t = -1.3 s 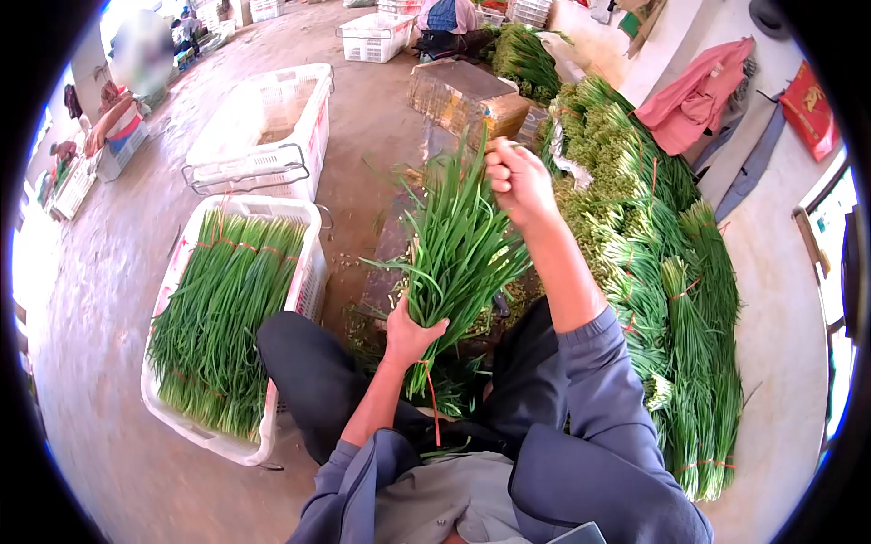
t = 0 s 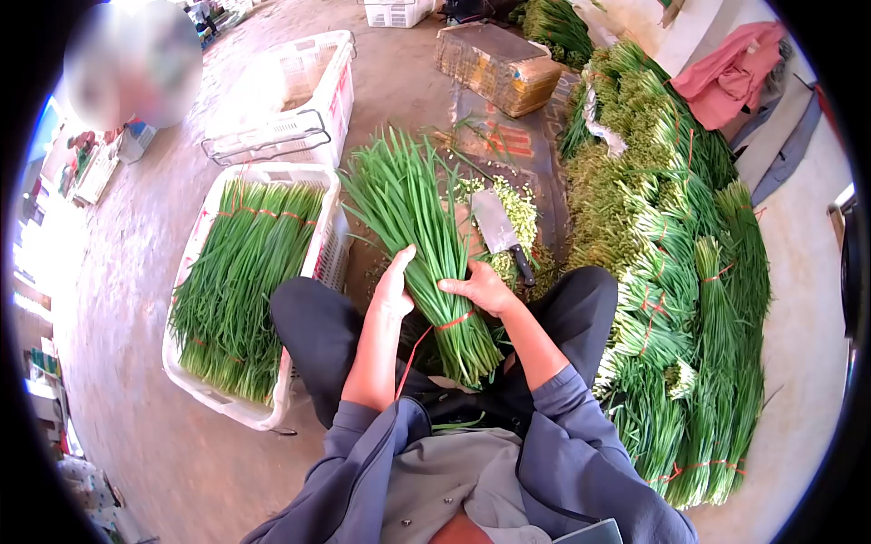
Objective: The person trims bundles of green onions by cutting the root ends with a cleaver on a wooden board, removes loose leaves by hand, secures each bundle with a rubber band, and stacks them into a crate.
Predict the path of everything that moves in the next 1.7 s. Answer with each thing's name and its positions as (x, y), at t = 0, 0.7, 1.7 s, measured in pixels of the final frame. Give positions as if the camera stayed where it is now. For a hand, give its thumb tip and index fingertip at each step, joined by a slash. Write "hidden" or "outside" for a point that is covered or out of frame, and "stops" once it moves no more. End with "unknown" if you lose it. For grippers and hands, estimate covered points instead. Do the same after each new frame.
bundle of green onions tied with a red band: (429, 256) (398, 256) (443, 250)
left hand: (410, 245)/(427, 243) (386, 245)/(402, 242) (429, 265)/(422, 251)
right hand: (438, 287)/(448, 267) (452, 285)/(455, 284) (453, 265)/(462, 248)

